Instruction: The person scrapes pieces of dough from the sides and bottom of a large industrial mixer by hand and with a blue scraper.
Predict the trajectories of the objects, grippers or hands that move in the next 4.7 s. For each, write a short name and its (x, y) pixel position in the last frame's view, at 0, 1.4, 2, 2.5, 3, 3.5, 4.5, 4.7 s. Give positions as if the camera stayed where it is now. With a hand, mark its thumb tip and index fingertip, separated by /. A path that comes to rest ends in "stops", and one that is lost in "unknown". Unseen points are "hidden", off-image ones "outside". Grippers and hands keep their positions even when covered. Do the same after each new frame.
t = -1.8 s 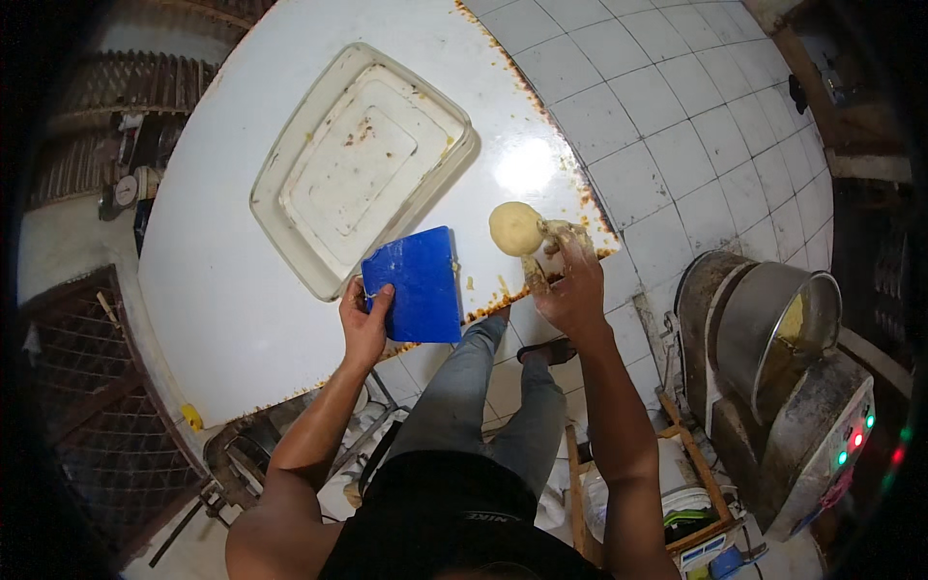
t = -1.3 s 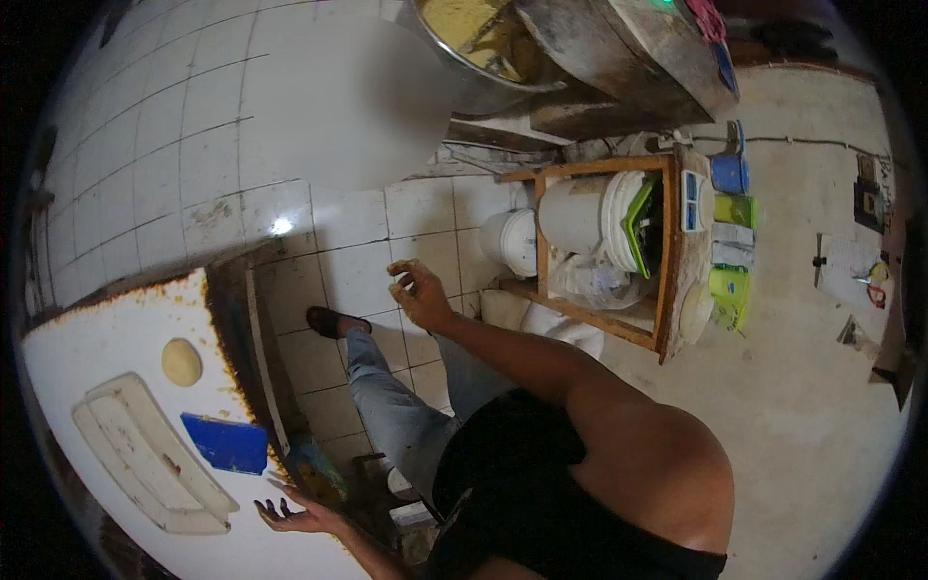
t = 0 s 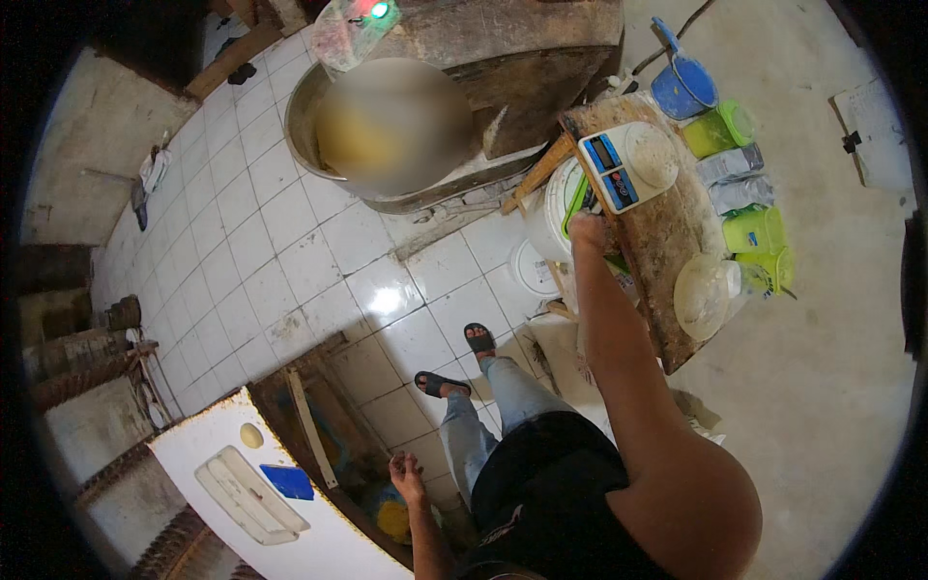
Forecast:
pale yellow plastic paddle spoon: hidden (476, 545) (420, 499) (360, 481) (370, 480) (361, 481) (376, 500) (365, 499)
left hand: (409, 456)/(403, 452) (487, 547)/(487, 544) (456, 483)/(456, 478) (470, 466)/(468, 459) (474, 472)/(473, 466) (470, 475)/(469, 468) stops
right hand: (581, 211)/(585, 221) (473, 546)/(476, 540) (413, 496)/(408, 499) (368, 475)/(367, 471) (371, 477)/(366, 475) (364, 480)/(360, 478) (379, 495)/(376, 499) (374, 493)/(370, 495)

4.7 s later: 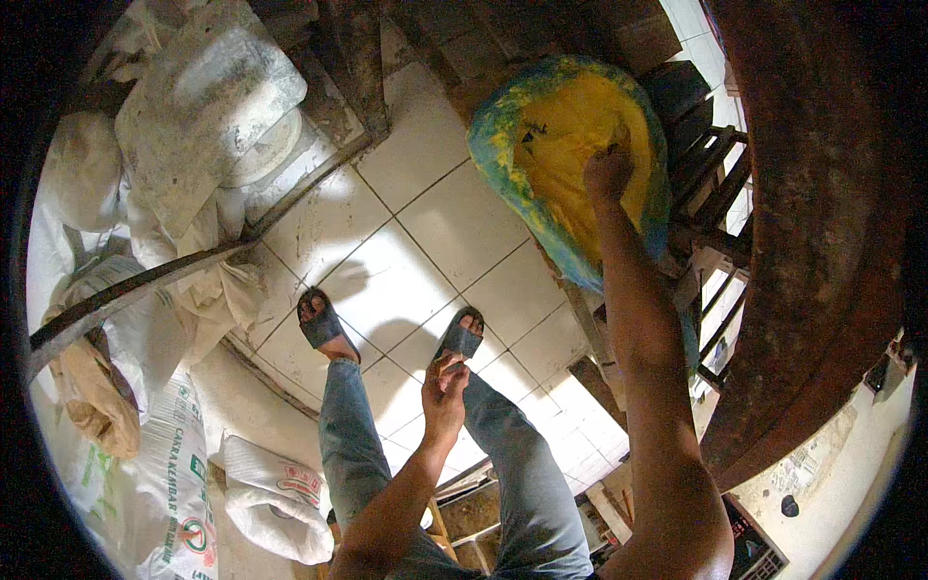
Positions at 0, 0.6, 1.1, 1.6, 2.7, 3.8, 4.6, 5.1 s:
pale yellow plastic paddle spoon: (619, 136) (580, 129) (579, 159) (552, 399) (595, 547) outside hidden hidden
lump of yellow margarine: hidden hidden (585, 125) (499, 321) (569, 503) (569, 503) hidden hidden
left hand: (461, 370)/(456, 357) (457, 373)/(451, 362) (448, 375)/(442, 363) (318, 425)/(307, 405) (626, 522)/(622, 510) (658, 460)/(656, 451) (637, 513)/(639, 497) (648, 460)/(648, 445)
right hand: (598, 146)/(604, 135) (578, 133)/(582, 129) (571, 171)/(574, 179) (567, 402)/(548, 398) (584, 547)/(582, 549) outside outside/(439, 575) (519, 564)/(512, 561)

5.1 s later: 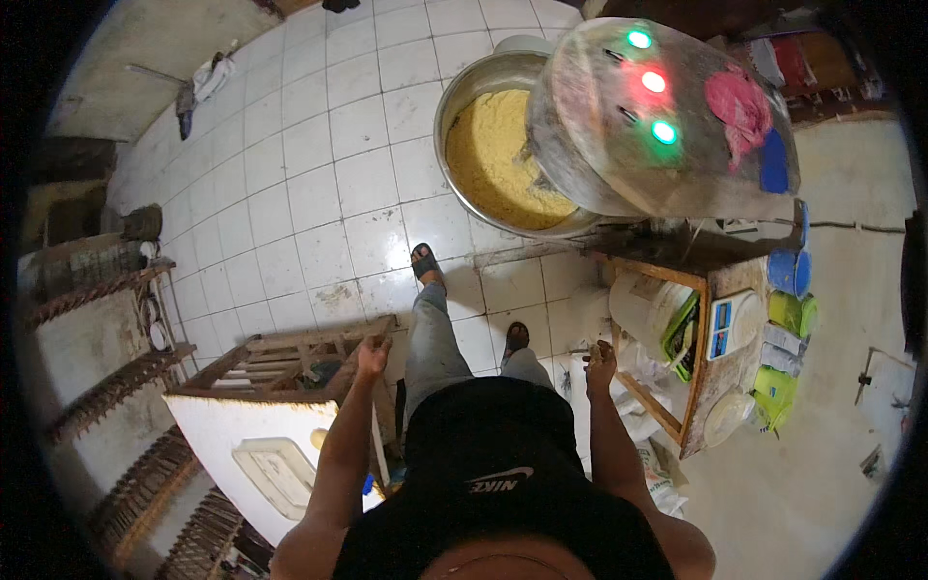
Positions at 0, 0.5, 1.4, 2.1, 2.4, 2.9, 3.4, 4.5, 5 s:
large mass of crumbly yellow dough: (500, 157) (500, 157) (500, 157) (503, 159) (507, 164) (512, 166) (516, 170) stops
left hand: (392, 340)/(386, 338) (378, 281)/(377, 282) (419, 270)/(418, 273) (401, 280)/(399, 280) (402, 284)/(402, 287) (395, 287)/(395, 289) (396, 287)/(394, 290) (383, 282)/(382, 285) (386, 288)/(385, 291)
right hand: (594, 348)/(598, 342) (474, 226)/(479, 212) (497, 210)/(502, 194) (481, 210)/(481, 202) (477, 213)/(475, 207) (484, 217)/(477, 207) (475, 214)/(478, 209) (485, 217)/(486, 209) (487, 211)/(483, 200)

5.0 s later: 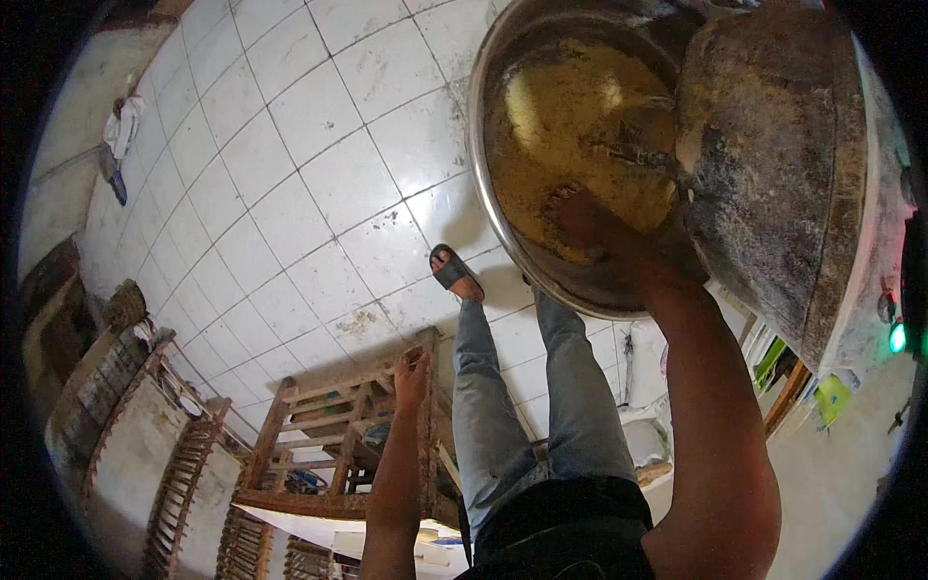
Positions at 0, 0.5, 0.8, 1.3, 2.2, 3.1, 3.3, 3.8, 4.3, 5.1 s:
large mass of crumbly yellow dough: (580, 142) (577, 145) (591, 145) (604, 137) (572, 139) (567, 129) (563, 128) (559, 125) (566, 129) (585, 128)
left hand: (422, 354)/(418, 349) (417, 349)/(411, 343) (411, 339)/(408, 332) (412, 341)/(407, 336) (437, 335)/(433, 329) (448, 336)/(445, 332) (443, 337)/(439, 333) (446, 331)/(441, 327) (439, 340)/(436, 334) (431, 331)/(428, 325)
right hand: (543, 221)/(531, 201) (532, 225)/(531, 210) (492, 187)/(499, 179) (501, 176)/(503, 155) (570, 219)/(579, 211) (562, 218)/(548, 209) (535, 184)/(524, 160) (536, 220)/(528, 208) (557, 227)/(550, 212) (544, 202)/(538, 184)

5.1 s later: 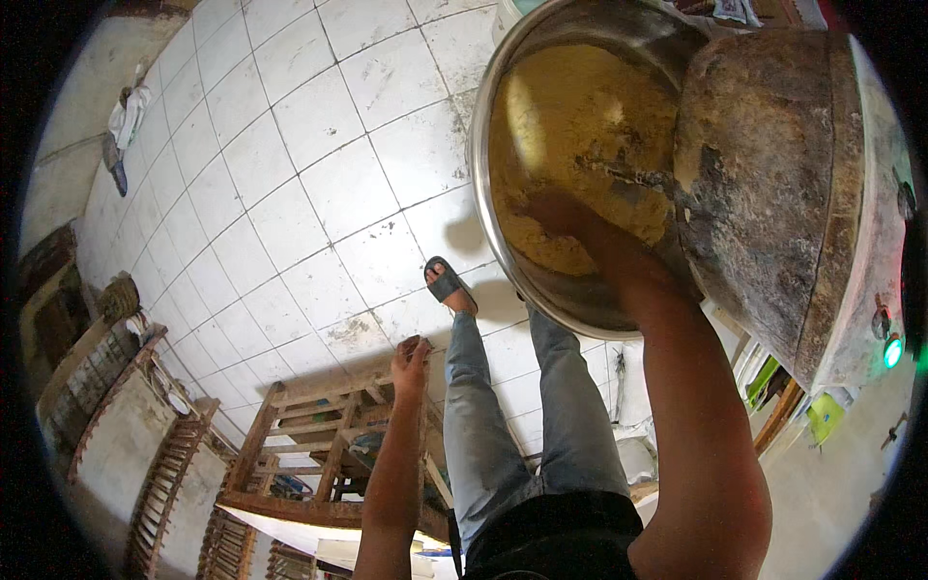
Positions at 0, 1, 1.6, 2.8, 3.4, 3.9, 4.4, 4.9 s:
large mass of crumbly yellow dough: (577, 148) (574, 152) (563, 149) (558, 148) (559, 150) (560, 146) (578, 143) (567, 150)
right hand: (535, 220)/(530, 202) (500, 153)/(508, 137) (507, 166)/(509, 140) (553, 246)/(547, 221) (535, 244)/(527, 217) (508, 234)/(508, 207) (498, 153)/(507, 126) (527, 241)/(515, 210)

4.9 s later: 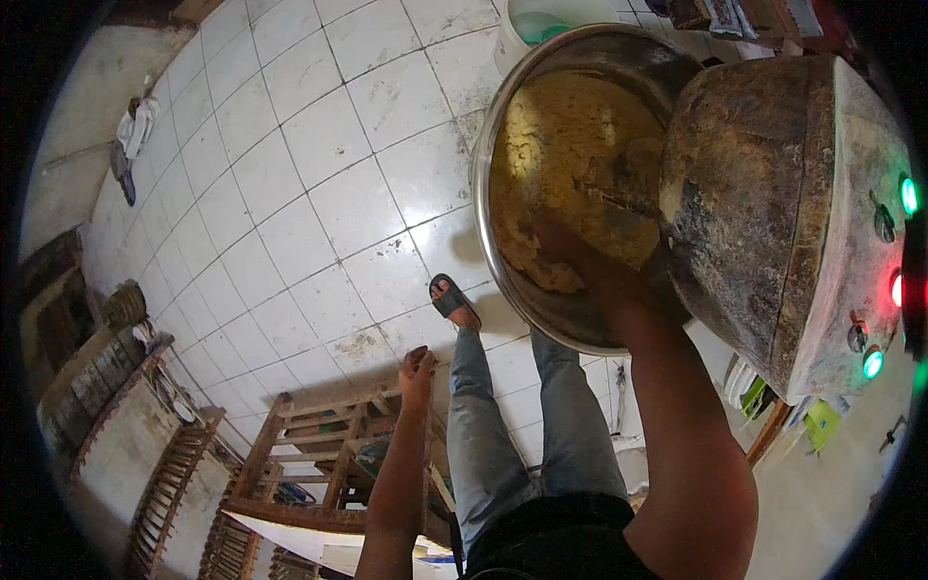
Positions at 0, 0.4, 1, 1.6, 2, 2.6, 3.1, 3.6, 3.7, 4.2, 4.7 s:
left hand: (428, 354)/(427, 349) (430, 369)/(427, 365) (434, 353)/(431, 348) (435, 349)/(434, 343) (433, 369)/(433, 365) (431, 368)/(430, 365) (428, 354)/(426, 348) (431, 368)/(430, 362) (435, 356)/(433, 350) (442, 374)/(438, 368) (432, 359)/(429, 354)
right hand: (535, 259)/(524, 229) (515, 249)/(512, 224) (519, 185)/(517, 153) (527, 175)/(535, 154) (541, 254)/(535, 236) (535, 242)/(528, 220) (529, 195)/(527, 183) (560, 264)/(552, 251) (544, 218)/(535, 200) (552, 273)/(537, 235) (507, 190)/(516, 150)

